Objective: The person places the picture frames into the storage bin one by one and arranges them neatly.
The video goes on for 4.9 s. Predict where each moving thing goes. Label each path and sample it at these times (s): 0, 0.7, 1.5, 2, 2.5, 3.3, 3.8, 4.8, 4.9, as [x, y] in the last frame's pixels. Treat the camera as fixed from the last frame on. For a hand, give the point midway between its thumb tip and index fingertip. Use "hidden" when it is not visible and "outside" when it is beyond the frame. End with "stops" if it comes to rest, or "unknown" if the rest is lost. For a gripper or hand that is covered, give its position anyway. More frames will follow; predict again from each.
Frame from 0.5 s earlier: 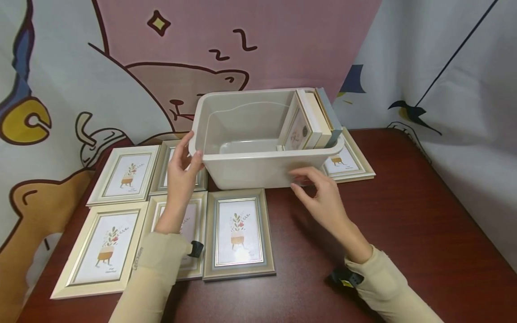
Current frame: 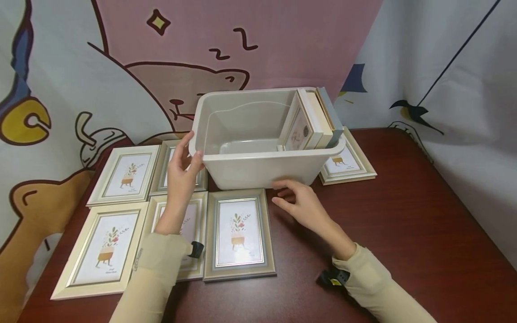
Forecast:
beige picture frame with blue-gray trim: [239, 233] [243, 237] [247, 243] [252, 240] [263, 224] [281, 172] [288, 135] [309, 83] [310, 83]
right hand: [279, 193] [273, 204] [274, 206] [281, 197] [301, 186] [343, 142] [360, 116] [378, 94] [379, 93]

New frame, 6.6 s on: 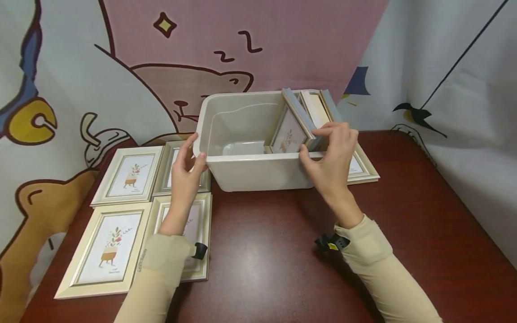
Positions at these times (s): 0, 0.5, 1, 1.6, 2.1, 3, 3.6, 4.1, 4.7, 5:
small cream picture frame: [361, 166] [361, 166] [361, 166] [361, 166] [361, 166] [361, 166] [361, 166] [350, 166] [360, 172] [370, 171]
right hand: [318, 135] [308, 134] [306, 132] [305, 132] [335, 128] [373, 126] [366, 141] [370, 157] [383, 164] [395, 161]

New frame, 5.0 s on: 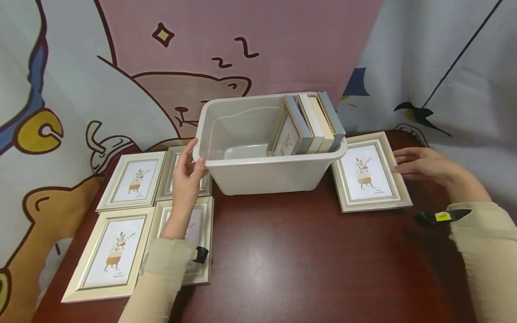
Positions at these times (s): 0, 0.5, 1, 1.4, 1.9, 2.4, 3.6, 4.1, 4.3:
small cream picture frame: [366, 172] [378, 155] [394, 123] [410, 95] [431, 59] [382, 50] [289, 99] [294, 104] [292, 111]
right hand: [397, 162] [416, 150] [436, 128] [453, 110] [474, 87] [424, 83] [318, 118] [322, 107] [316, 113]

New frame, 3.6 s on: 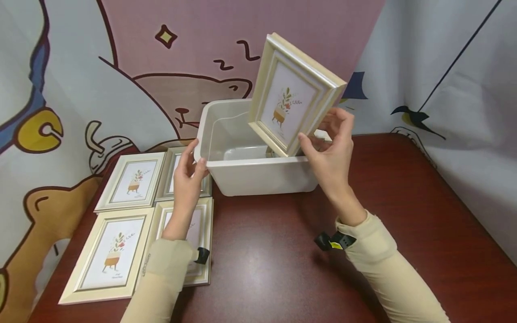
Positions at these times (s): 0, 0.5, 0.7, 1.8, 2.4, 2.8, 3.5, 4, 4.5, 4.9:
small cream picture frame: [291, 101] [295, 106] [294, 113] [280, 130] stops
left hand: [206, 149] [206, 149] [206, 149] [206, 149] [205, 149] [199, 153] [177, 171] [167, 181] [158, 190] [156, 196]
right hand: [319, 120] [323, 109] [317, 115] [293, 133] [292, 136] [309, 134] [345, 138] [347, 143] stops

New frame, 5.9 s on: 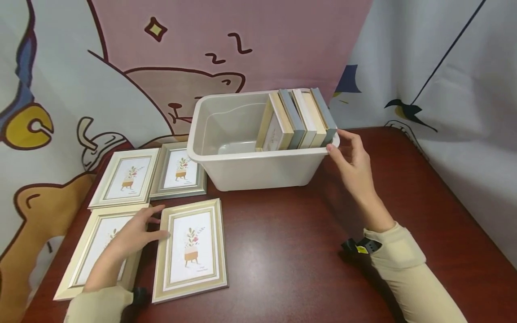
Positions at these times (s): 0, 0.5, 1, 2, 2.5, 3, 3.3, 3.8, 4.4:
cream picture frame with white trim: [191, 248] [196, 250] [196, 247] [182, 204] [166, 135] [216, 107] [237, 119] [254, 134] [266, 128]
left hand: [172, 219] [172, 221] [176, 209] [125, 184] [80, 128] [159, 77] [207, 88] [247, 108] [273, 125]

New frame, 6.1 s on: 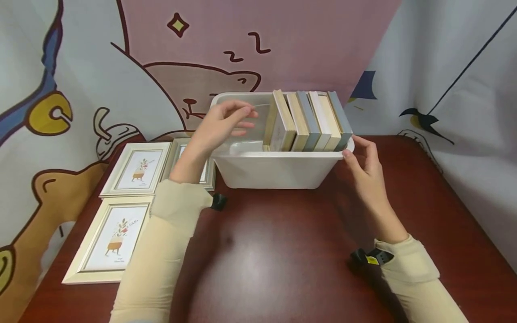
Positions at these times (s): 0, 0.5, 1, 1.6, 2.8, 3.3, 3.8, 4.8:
wide-bordered cream picture frame: [115, 238] [115, 238] [115, 238] [115, 238] [115, 238] [97, 234] [84, 204] [128, 101]
left hand: [258, 109] [192, 124] [152, 166] [144, 198] [154, 216] [143, 219] [112, 208] [149, 136]

